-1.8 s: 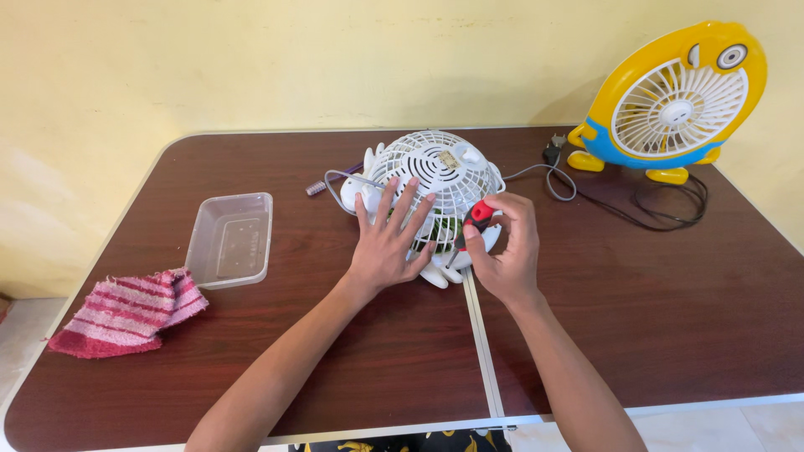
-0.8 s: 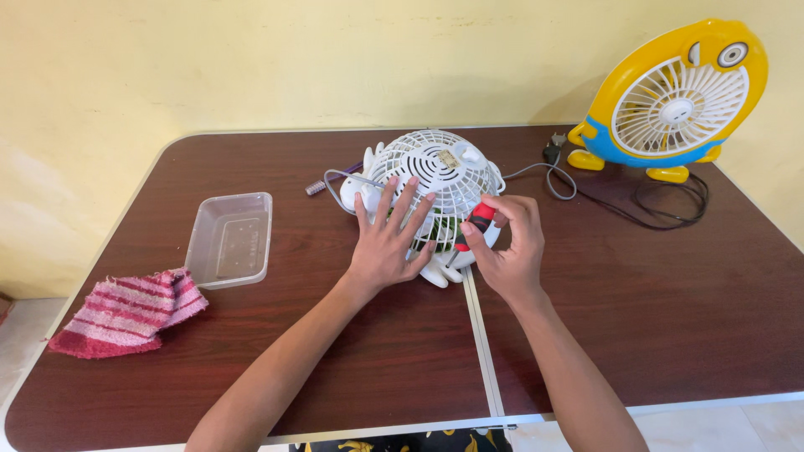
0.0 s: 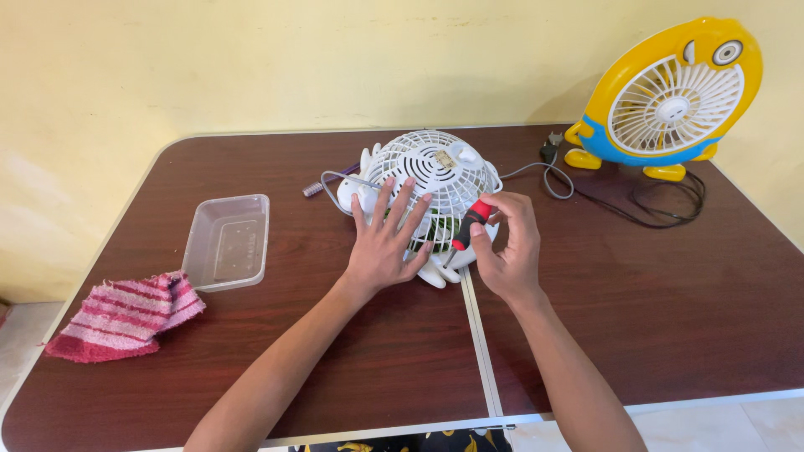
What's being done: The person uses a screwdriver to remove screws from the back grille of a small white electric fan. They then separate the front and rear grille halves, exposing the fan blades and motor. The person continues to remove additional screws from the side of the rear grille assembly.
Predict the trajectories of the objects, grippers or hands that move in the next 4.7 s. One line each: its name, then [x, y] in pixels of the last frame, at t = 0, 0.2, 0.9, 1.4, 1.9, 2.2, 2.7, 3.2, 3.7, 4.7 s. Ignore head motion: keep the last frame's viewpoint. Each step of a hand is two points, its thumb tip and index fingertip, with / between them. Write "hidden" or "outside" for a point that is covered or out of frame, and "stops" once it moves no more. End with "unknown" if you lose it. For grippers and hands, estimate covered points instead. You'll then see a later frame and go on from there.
small white electric fan: [423, 201] [423, 201] [426, 198] [428, 205] [431, 211] [432, 209] [435, 212] [434, 213] [431, 210] [428, 208]
red and black screwdriver: [469, 227] [473, 227] [484, 225] [483, 232] [485, 234] [485, 233] [485, 230] [486, 229] [483, 228] [482, 238]
left hand: [427, 244]/[427, 196] [433, 246]/[431, 197] [439, 255]/[438, 201] [433, 248]/[438, 204] [409, 222]/[411, 177] [411, 223]/[410, 176] [412, 236]/[414, 179] [406, 261]/[424, 186] [416, 248]/[421, 185] [436, 294]/[455, 212]
right hand: [473, 223]/[485, 199] [472, 219]/[488, 195] [481, 212]/[499, 189] [488, 218]/[498, 196] [490, 221]/[499, 201] [484, 219]/[497, 201] [487, 214]/[500, 193] [484, 217]/[493, 193] [477, 223]/[494, 194] [486, 229]/[474, 209]

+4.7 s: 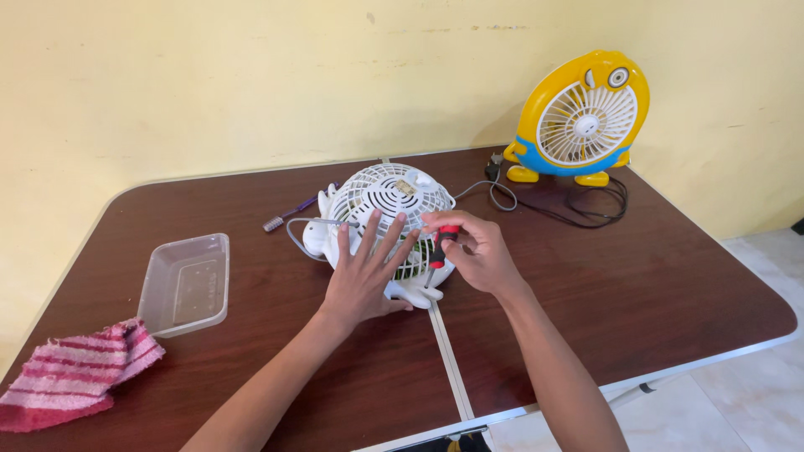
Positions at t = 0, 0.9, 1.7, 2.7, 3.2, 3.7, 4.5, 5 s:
right hand: [443, 243]/[430, 225] [436, 233]/[454, 216] [442, 236]/[441, 202] [430, 232]/[444, 206] [430, 228]/[448, 209] [437, 227]/[449, 211] [441, 226]/[443, 208] [439, 232]/[441, 207]

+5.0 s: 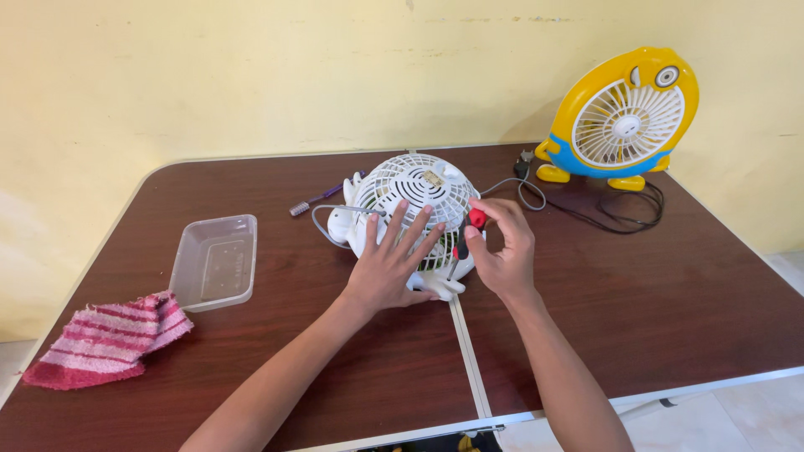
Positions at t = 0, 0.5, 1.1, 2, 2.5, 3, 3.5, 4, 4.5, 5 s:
red and black screwdriver: [464, 241] [467, 241] [467, 240] [470, 238] [470, 239] [470, 237] [469, 231] [474, 235] [499, 229] [465, 241]
left hand: [433, 299]/[441, 224] [435, 299]/[443, 224] [436, 301]/[443, 226] [434, 298]/[443, 225] [437, 297]/[444, 225] [396, 237]/[395, 187] [405, 247]/[410, 196] [414, 256]/[420, 206] [418, 263]/[428, 214] [423, 264]/[437, 215]
right hand: [469, 228]/[474, 203] [466, 227]/[481, 208] [470, 227]/[471, 198] [471, 225]/[479, 206] [479, 224]/[476, 203] [475, 225]/[481, 201] [477, 224]/[478, 192] [474, 225]/[479, 195] [518, 213]/[541, 188] [472, 229]/[488, 202]

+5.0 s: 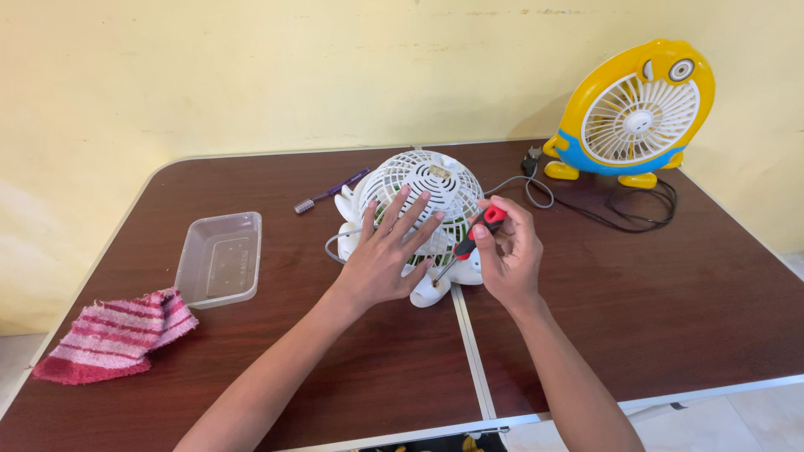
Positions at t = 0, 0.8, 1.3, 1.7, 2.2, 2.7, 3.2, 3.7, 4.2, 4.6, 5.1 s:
red and black screwdriver: [471, 241] [455, 255] stops
right hand: [478, 228]/[494, 201] [440, 252]/[471, 224] [450, 240]/[470, 217] [447, 243]/[462, 214] [452, 238]/[470, 213] [459, 235]/[469, 214] [460, 236]/[471, 214] [464, 235]/[477, 208] [465, 236]/[470, 214] [468, 240]/[469, 219] [467, 242]/[473, 219]

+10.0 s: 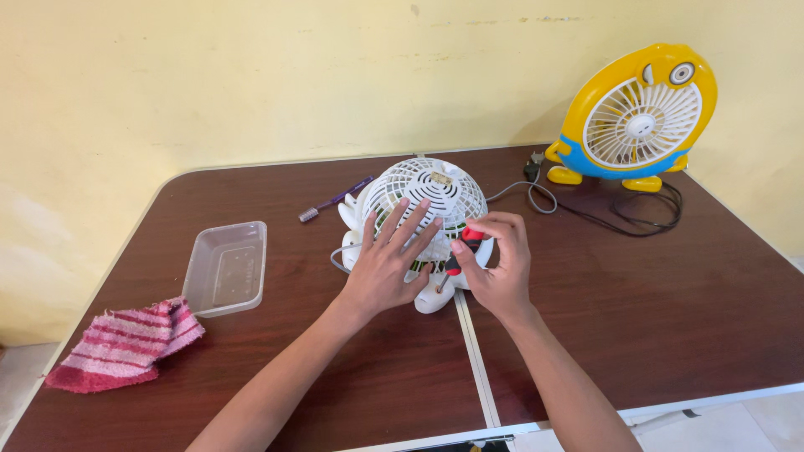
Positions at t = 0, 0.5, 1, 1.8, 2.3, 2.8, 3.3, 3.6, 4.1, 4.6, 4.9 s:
red and black screwdriver: [460, 255] [458, 256] [458, 252] [459, 256] [458, 254] [459, 254] [459, 254] [462, 256] [464, 257] [468, 252] [486, 242]
left hand: [426, 271]/[441, 221] [425, 273]/[441, 222] [426, 270]/[442, 221] [423, 274]/[442, 223] [423, 272]/[441, 223] [425, 270]/[442, 223] [426, 271]/[442, 223] [426, 272]/[444, 224] [430, 272]/[445, 222] [431, 271]/[443, 223] [417, 244]/[422, 200]
right hand: [457, 243]/[471, 224] [458, 243]/[474, 223] [467, 242]/[475, 219] [452, 245]/[473, 224] [460, 241]/[468, 222] [470, 244]/[470, 217] [468, 244]/[467, 223] [466, 242]/[470, 222] [466, 243]/[470, 223] [464, 240]/[476, 217] [488, 229]/[499, 206]

